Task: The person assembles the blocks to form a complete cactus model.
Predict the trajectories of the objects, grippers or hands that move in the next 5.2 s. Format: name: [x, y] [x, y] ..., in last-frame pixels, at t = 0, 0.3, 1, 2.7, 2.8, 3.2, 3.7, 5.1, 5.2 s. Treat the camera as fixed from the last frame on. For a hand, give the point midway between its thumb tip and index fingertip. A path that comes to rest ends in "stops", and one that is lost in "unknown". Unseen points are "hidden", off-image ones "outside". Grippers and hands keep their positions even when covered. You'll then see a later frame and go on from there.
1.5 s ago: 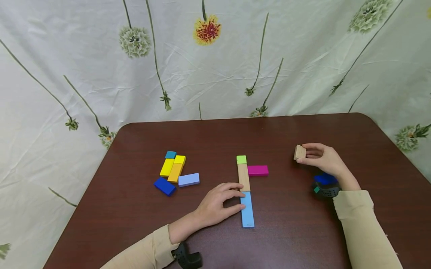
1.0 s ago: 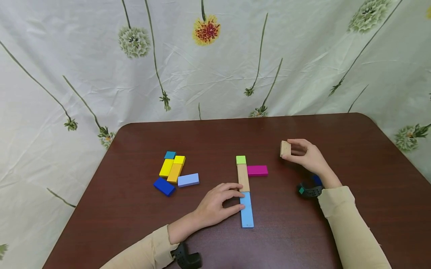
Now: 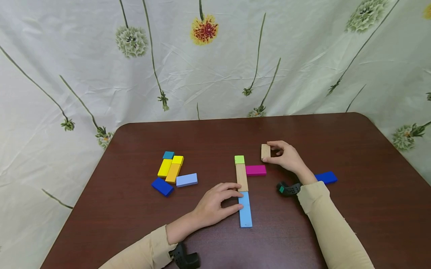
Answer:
right hand: [257, 151] [258, 150] [255, 154] [257, 153] [260, 152] [269, 154] [277, 161] [309, 172] [309, 171]

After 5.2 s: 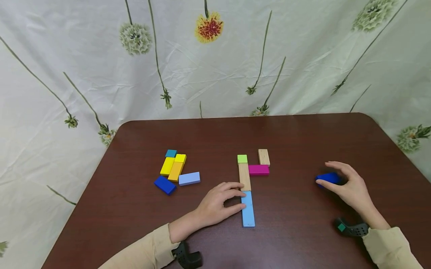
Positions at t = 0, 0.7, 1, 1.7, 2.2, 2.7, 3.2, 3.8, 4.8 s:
dark blue block: [329, 179] [327, 176] [327, 173] [307, 163] [293, 150] [280, 142] [271, 138] [268, 139] [261, 141]
right hand: [313, 172] [314, 170] [316, 169] [299, 161] [285, 149] [271, 140] [262, 136] [261, 136] [255, 139]

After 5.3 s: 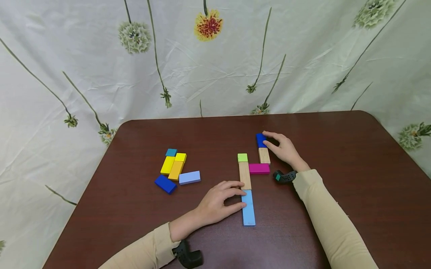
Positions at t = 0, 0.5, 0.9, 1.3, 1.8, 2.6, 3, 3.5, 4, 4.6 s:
short periwinkle blue block: [189, 177] [189, 177] [189, 177] [189, 177] [189, 177] [189, 177] [191, 177] [197, 170] [204, 158] [224, 147]
left hand: [237, 200] [238, 200] [237, 200] [237, 199] [222, 183] [190, 169] [189, 174] [193, 166] [199, 152] [218, 139]

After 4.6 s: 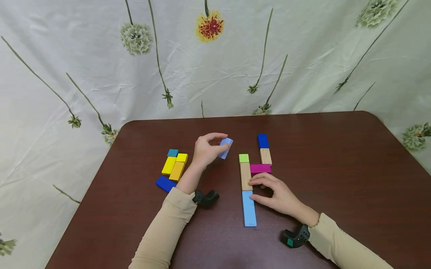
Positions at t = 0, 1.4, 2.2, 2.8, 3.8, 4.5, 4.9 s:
short periwinkle blue block: [226, 147] [234, 145] [235, 147] [242, 146] stops
left hand: [219, 140] [228, 139] [227, 141] [233, 140] [233, 141] [210, 134] [186, 133]

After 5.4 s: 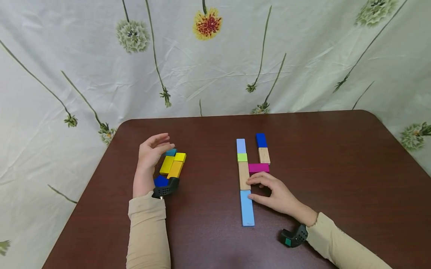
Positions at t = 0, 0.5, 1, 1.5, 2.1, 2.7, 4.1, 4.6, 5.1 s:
yellow rectangular block: [167, 164] [167, 164] [169, 165] [169, 166] [170, 163] [178, 150] [223, 135] [227, 133] [231, 132]
left hand: [162, 139] [158, 157] [159, 163] [161, 163] [161, 162] [169, 150] [214, 135] [218, 134] [222, 131]

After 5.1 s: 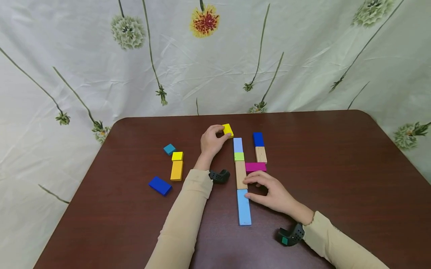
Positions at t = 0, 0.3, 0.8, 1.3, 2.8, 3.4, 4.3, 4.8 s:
yellow rectangular block: [228, 131] [229, 130] [235, 130] stops
left hand: [219, 131] [221, 130] [226, 131] [227, 132] [216, 123] [177, 121] [161, 137] [161, 141]

